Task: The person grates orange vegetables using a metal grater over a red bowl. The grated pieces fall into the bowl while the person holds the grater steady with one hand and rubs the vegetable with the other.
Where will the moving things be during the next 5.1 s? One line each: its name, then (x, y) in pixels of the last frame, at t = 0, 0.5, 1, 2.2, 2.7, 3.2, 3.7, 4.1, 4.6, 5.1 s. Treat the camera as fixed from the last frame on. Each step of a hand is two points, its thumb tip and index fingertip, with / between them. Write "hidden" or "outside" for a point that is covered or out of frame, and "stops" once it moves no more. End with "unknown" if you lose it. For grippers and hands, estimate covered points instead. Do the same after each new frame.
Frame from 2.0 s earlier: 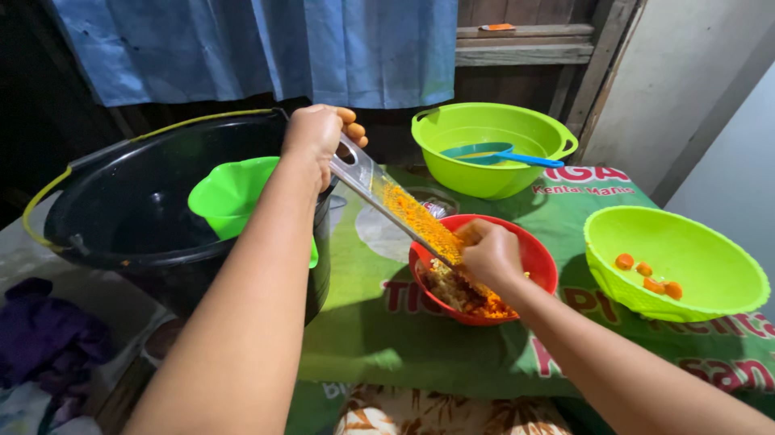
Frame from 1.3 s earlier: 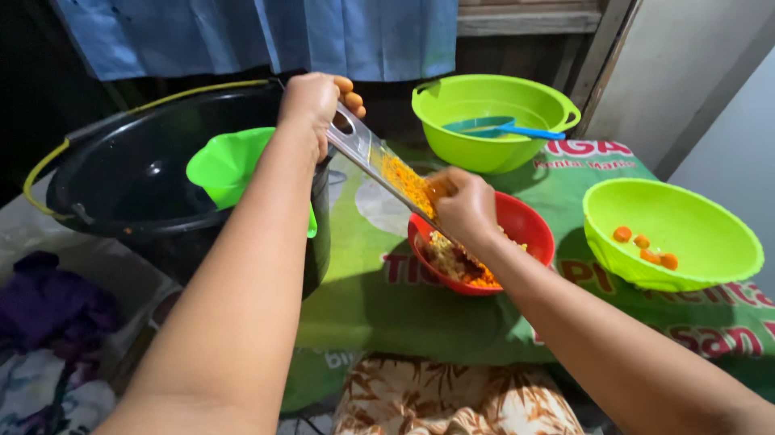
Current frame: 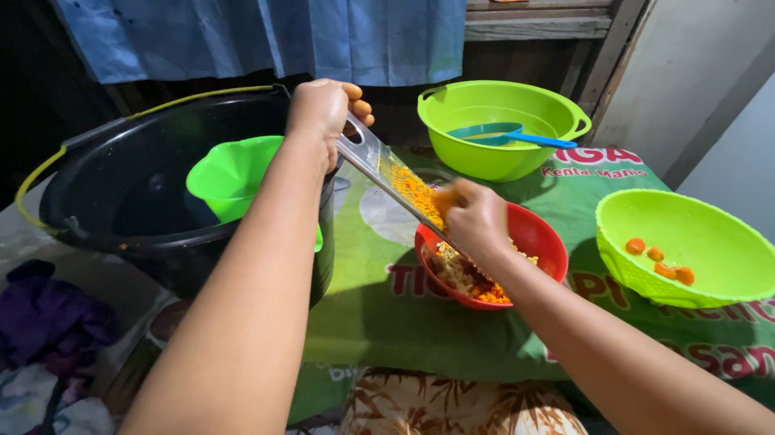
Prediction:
small orange turmeric stub: (441, 201) (428, 188) (426, 190) (455, 207) (437, 196) (433, 192) (435, 197) (454, 217) (466, 227) (478, 206)
right hand: (459, 212)/(441, 196) (448, 203)/(430, 186) (447, 206)/(428, 190) (463, 218)/(459, 214) (457, 209)/(439, 197) (455, 210)/(437, 197) (456, 217)/(439, 203) (472, 230)/(456, 221) (476, 225)/(463, 216) (485, 210)/(474, 201)

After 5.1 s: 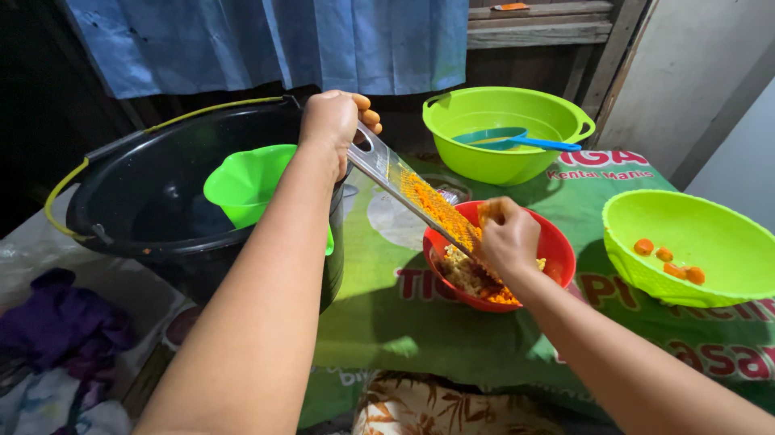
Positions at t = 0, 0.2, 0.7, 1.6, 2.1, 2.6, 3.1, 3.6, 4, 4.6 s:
small orange turmeric stub: (486, 211) (472, 195) hidden hidden hidden hidden hidden hidden hidden hidden
orange turmeric chunk: (674, 271) (674, 271) (674, 271) (533, 203) (479, 240) (489, 242) (487, 240) (484, 235) (470, 228) (459, 212)
right hand: (492, 215)/(482, 206) (478, 203)/(469, 193) (526, 206)/(515, 194) (538, 195)/(530, 195) (487, 236)/(480, 226) (477, 228)/(480, 227) (481, 236)/(487, 234) (479, 232)/(479, 229) (468, 223)/(467, 221) (464, 213)/(460, 208)

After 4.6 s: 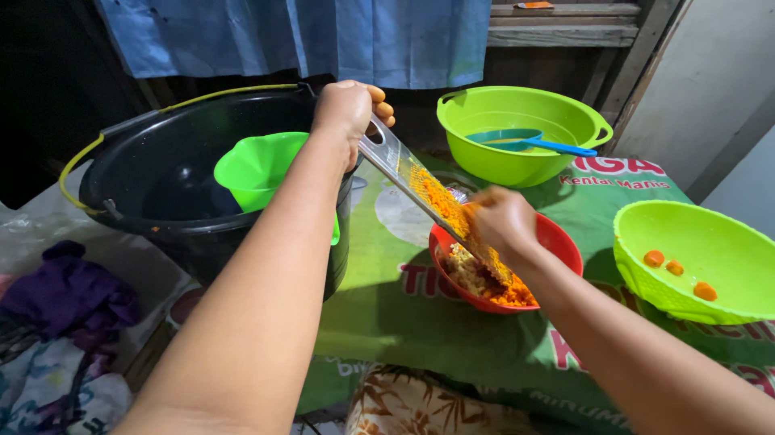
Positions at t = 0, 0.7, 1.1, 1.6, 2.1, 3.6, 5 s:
orange turmeric chunk: (471, 210) (453, 194) (448, 191) (449, 193) (458, 207) (462, 210) (490, 237)
right hand: (476, 211)/(472, 206) (459, 196)/(453, 187) (459, 193)/(451, 184) (463, 200)/(451, 189) (465, 212)/(459, 204) (463, 214)/(459, 201) (481, 231)/(479, 228)

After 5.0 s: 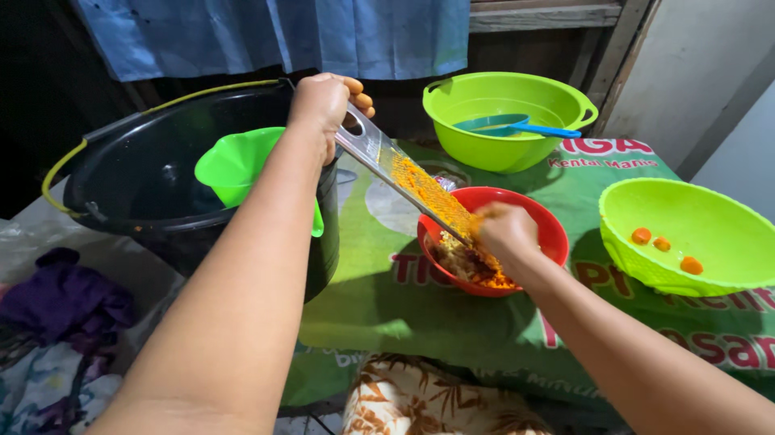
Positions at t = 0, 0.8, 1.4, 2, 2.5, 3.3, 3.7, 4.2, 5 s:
orange turmeric chunk: (477, 225) (452, 204) (485, 229) (462, 206) (454, 196) (474, 217) (442, 189) (455, 202) (449, 201)
right hand: (470, 220)/(469, 217) (453, 206)/(452, 195) (485, 226)/(477, 219) (468, 204)/(457, 199) (462, 195)/(453, 191) (478, 215)/(474, 205) (450, 197)/(443, 188) (460, 210)/(455, 202) (456, 207)/(449, 199)

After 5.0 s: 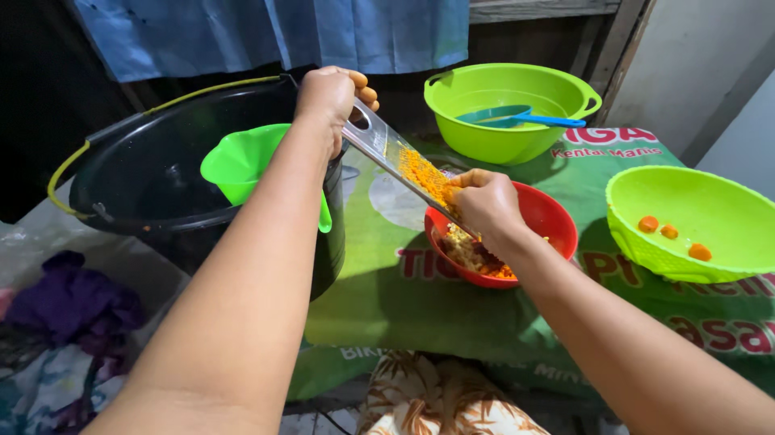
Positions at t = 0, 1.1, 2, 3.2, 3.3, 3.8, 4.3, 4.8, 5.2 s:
flat metal grater: (412, 172) (420, 174) (406, 129) (390, 104) (393, 106) (400, 107) (404, 105) stops
orange turmeric chunk: (453, 192) (492, 189) (473, 176) (437, 154) (463, 173) (478, 176) (489, 195) (491, 186) (484, 177)
left hand: (348, 83)/(362, 79) (352, 78)/(367, 80) (348, 51)/(363, 51) (353, 59)/(367, 62) (353, 61)/(367, 64) (352, 58)/(365, 60) (352, 54)/(366, 56) stops
right hand: (460, 198)/(453, 191) (494, 189)/(490, 179) (474, 171)/(468, 170) (441, 157)/(434, 158) (465, 169)/(459, 171) (477, 168)/(472, 174) (483, 191)/(487, 193) (488, 182)/(485, 184) (478, 177)/(475, 177)

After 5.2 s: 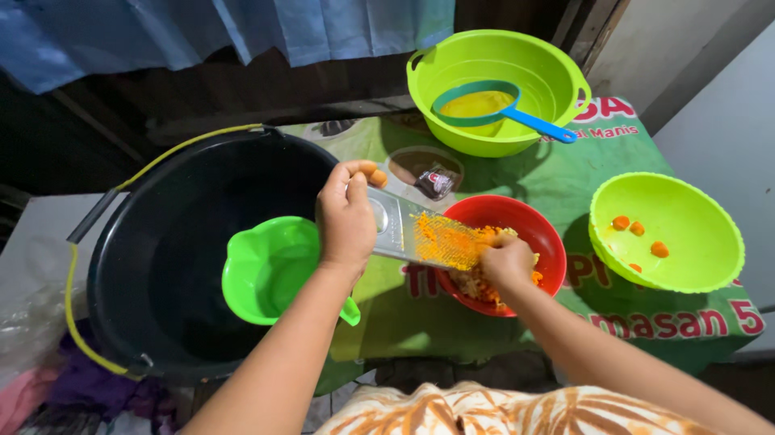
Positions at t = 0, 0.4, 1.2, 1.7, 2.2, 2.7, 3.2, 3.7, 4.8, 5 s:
flat metal grater: (424, 236) (412, 238) (417, 226) (416, 228) (414, 227) (407, 221) (405, 221) (409, 225) stops
orange turmeric chunk: (488, 244) (455, 238) (464, 234) (471, 243) (461, 240) (441, 231) (437, 229) (456, 236) (462, 236) (464, 242)
left hand: (361, 174)/(375, 170) (361, 175)/(374, 172) (361, 145)/(375, 141) (362, 145)/(377, 145) (359, 146)/(375, 148) stops
right hand: (483, 246)/(478, 241) (458, 242)/(452, 238) (452, 234)/(452, 231) (466, 243)/(464, 236) (466, 244)/(461, 237) (451, 238)/(447, 232) (454, 241)/(445, 236) (460, 245)/(454, 239) (462, 241)/(455, 233) (466, 245)/(461, 238)

